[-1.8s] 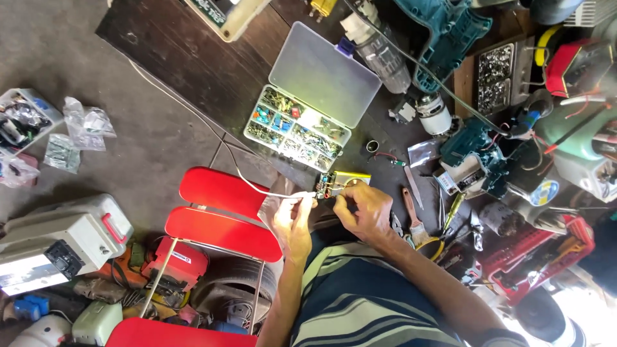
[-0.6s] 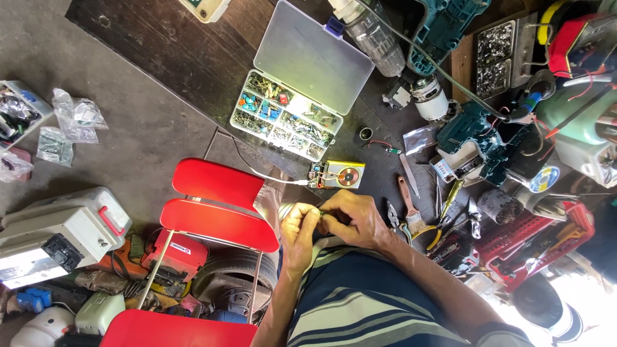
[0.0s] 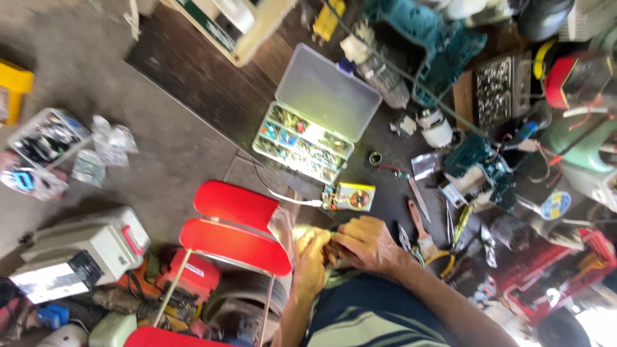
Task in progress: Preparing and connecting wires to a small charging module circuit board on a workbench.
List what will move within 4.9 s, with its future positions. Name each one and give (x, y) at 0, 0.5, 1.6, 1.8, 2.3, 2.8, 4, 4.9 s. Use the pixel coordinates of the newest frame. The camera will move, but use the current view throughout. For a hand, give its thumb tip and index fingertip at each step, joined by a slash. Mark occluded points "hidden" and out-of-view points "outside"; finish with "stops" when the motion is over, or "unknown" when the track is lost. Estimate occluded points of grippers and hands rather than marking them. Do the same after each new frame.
small circuit board with yellow-edged battery: (348, 198) (348, 198) (348, 198) (348, 198) (338, 194) stops
short thin wire piece: hidden hidden (335, 229) (335, 228) (335, 201) (337, 202) (337, 203) (331, 202)
left hand: (329, 234)/(327, 245) (329, 237)/(335, 238) (329, 230)/(333, 236) (329, 227)/(334, 231) (307, 203)/(308, 204) (328, 210)/(299, 201) (326, 205)/(308, 196) (326, 208)/(306, 198)
right hand: (334, 245)/(333, 237) (337, 236)/(340, 240) (337, 230)/(342, 236) (337, 227)/(341, 233) (339, 206)/(341, 212) (343, 206)/(345, 211) (344, 204)/(347, 210) (335, 203)/(337, 208)

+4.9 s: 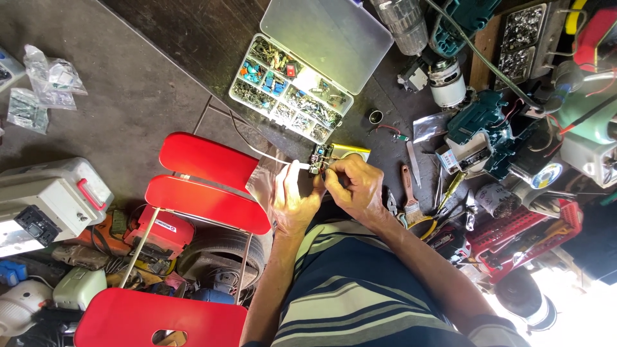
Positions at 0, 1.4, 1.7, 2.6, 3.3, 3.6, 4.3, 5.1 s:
white USB charging cable: (234, 125) (233, 124) (232, 123) (230, 123) (227, 122) (226, 122) (226, 121) (221, 117)

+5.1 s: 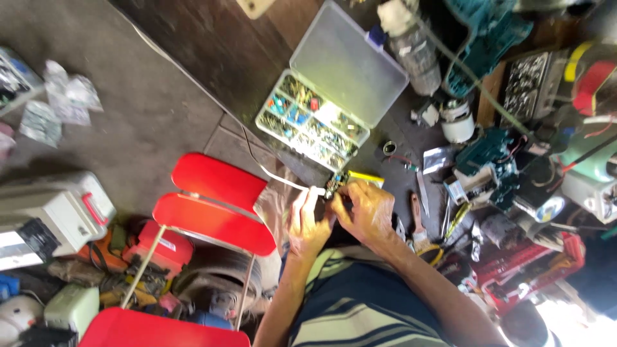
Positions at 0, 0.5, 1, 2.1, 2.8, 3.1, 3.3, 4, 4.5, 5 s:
white USB charging cable: (248, 145) (241, 132) (242, 134) (241, 133) (244, 140) (243, 141) (244, 142) (244, 141) stops

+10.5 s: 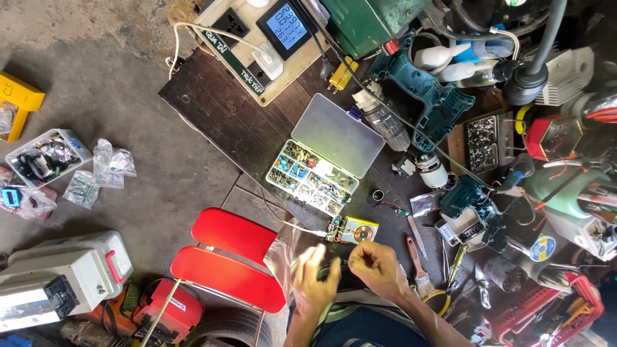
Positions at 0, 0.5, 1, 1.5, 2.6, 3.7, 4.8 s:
short thin wire piece: hidden (345, 269) (343, 269) (343, 264) (340, 234) (337, 232) hidden
left hand: (337, 259)/(321, 247) (344, 276)/(344, 271) (337, 270)/(341, 270) (339, 268)/(341, 274) (337, 239)/(310, 225) (333, 239)/(314, 229) (331, 236)/(314, 229)
right hand: (354, 262)/(357, 270) (349, 272)/(353, 277) (346, 269)/(347, 273) (348, 268)/(350, 272) (345, 235)/(346, 242) (340, 232)/(342, 237) (337, 232)/(339, 237)

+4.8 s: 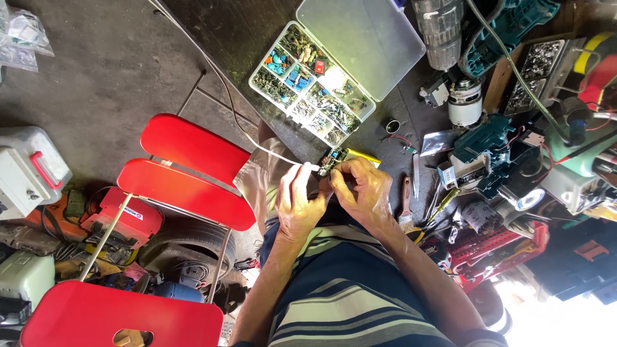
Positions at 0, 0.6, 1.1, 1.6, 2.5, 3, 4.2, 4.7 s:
white USB charging cable: (231, 101) (231, 101) (230, 100) (227, 99) (212, 101) (210, 101) (204, 86) (210, 87)

